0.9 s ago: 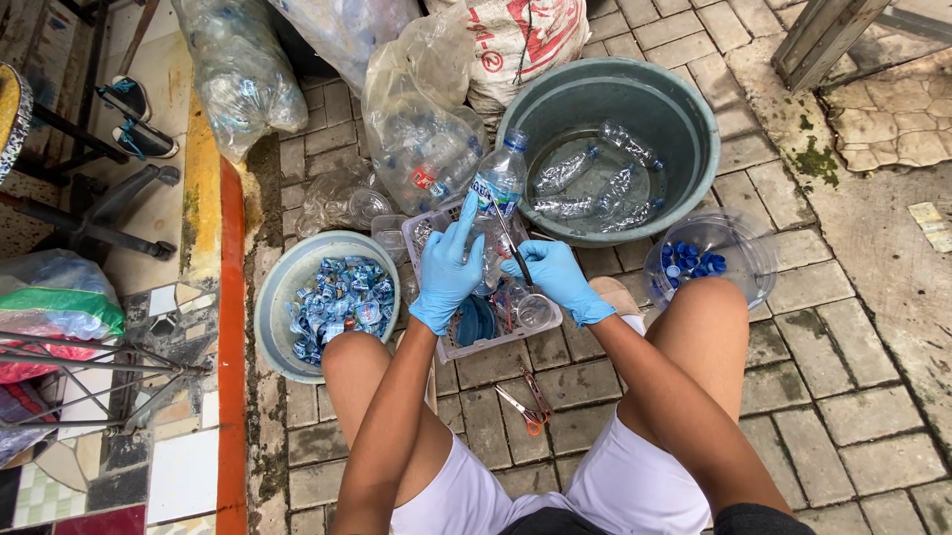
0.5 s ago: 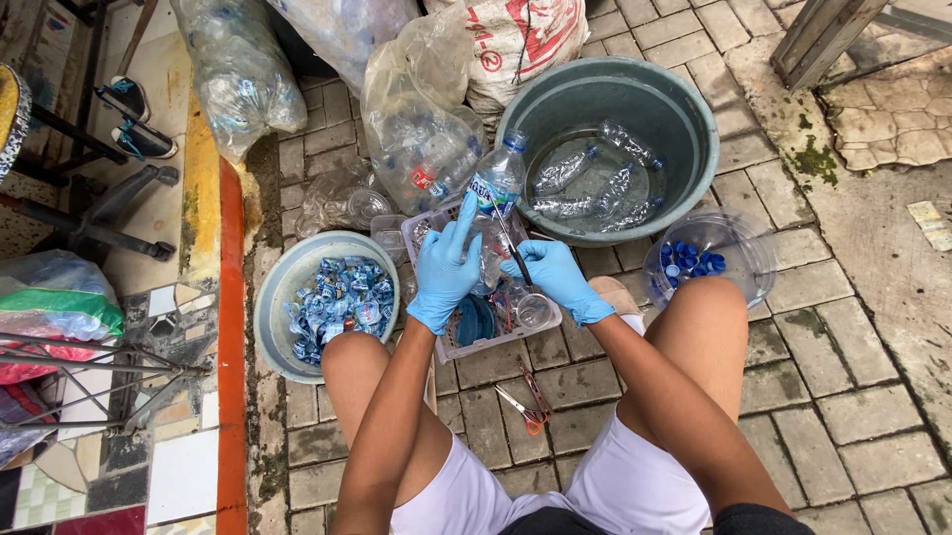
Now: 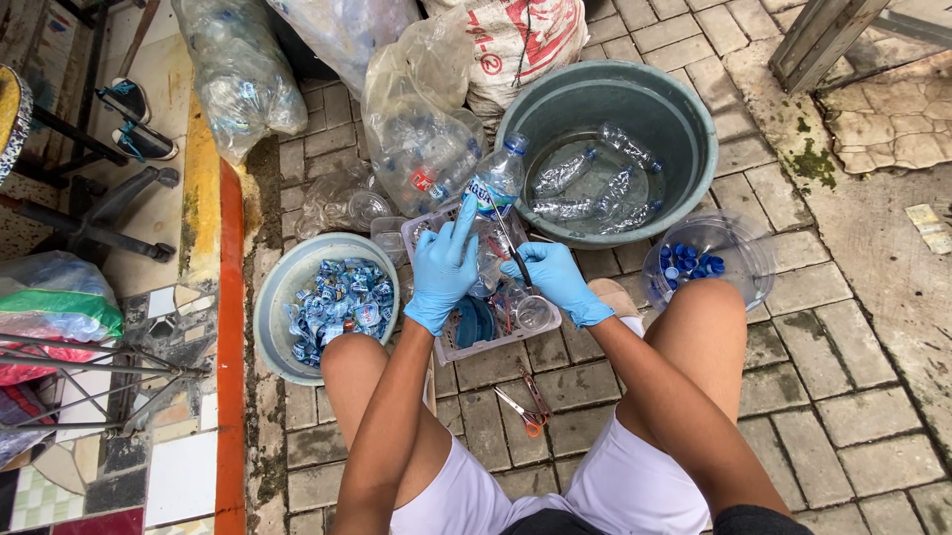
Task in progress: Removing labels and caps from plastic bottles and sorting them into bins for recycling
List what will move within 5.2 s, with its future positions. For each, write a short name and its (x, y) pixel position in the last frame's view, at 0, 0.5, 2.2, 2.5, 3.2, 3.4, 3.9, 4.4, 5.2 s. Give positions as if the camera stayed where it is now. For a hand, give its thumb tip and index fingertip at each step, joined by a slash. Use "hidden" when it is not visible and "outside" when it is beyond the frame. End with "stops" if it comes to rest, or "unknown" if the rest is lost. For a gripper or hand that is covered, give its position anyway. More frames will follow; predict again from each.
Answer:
clear plastic water bottle: (491, 204) (505, 208) hidden (414, 275) (462, 265) (491, 276) (531, 318) (530, 269) (515, 269)
blue bottle label: (489, 195) (500, 193) hidden hidden (470, 250) (498, 266) (537, 319) (534, 271) (518, 258)
black-handled scissors: (513, 248) (521, 241) (567, 386) (565, 382) (570, 369) stops
left hand: (473, 235)/(473, 198) (482, 238)/(495, 206) unknown
right hand: (501, 265)/(514, 272) (502, 258)/(517, 266) (561, 371)/(563, 373) (555, 365)/(556, 367) (533, 307)/(531, 308) (514, 288)/(506, 249) (534, 295)/(527, 291) (551, 255)/(542, 261) (533, 266)/(539, 266)

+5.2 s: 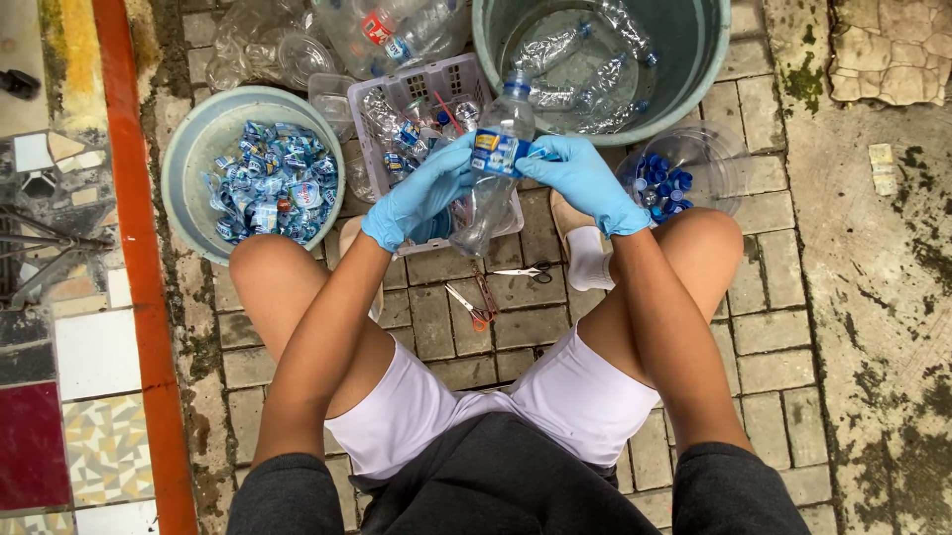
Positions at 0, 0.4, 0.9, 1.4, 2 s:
clear plastic water bottle: (495, 166) (477, 176) (470, 169) stops
blue bottle label: (500, 153) (484, 161) (494, 157) (505, 155) (522, 143)
left hand: (469, 149)/(494, 126) (498, 158)/(497, 146) (509, 154)/(499, 143) (487, 152)/(481, 130) (495, 151)/(489, 127)
right hand: (516, 165)/(522, 165) (489, 173)/(499, 183) (511, 163)/(514, 166) (522, 155)/(536, 162) (521, 146)/(528, 136)

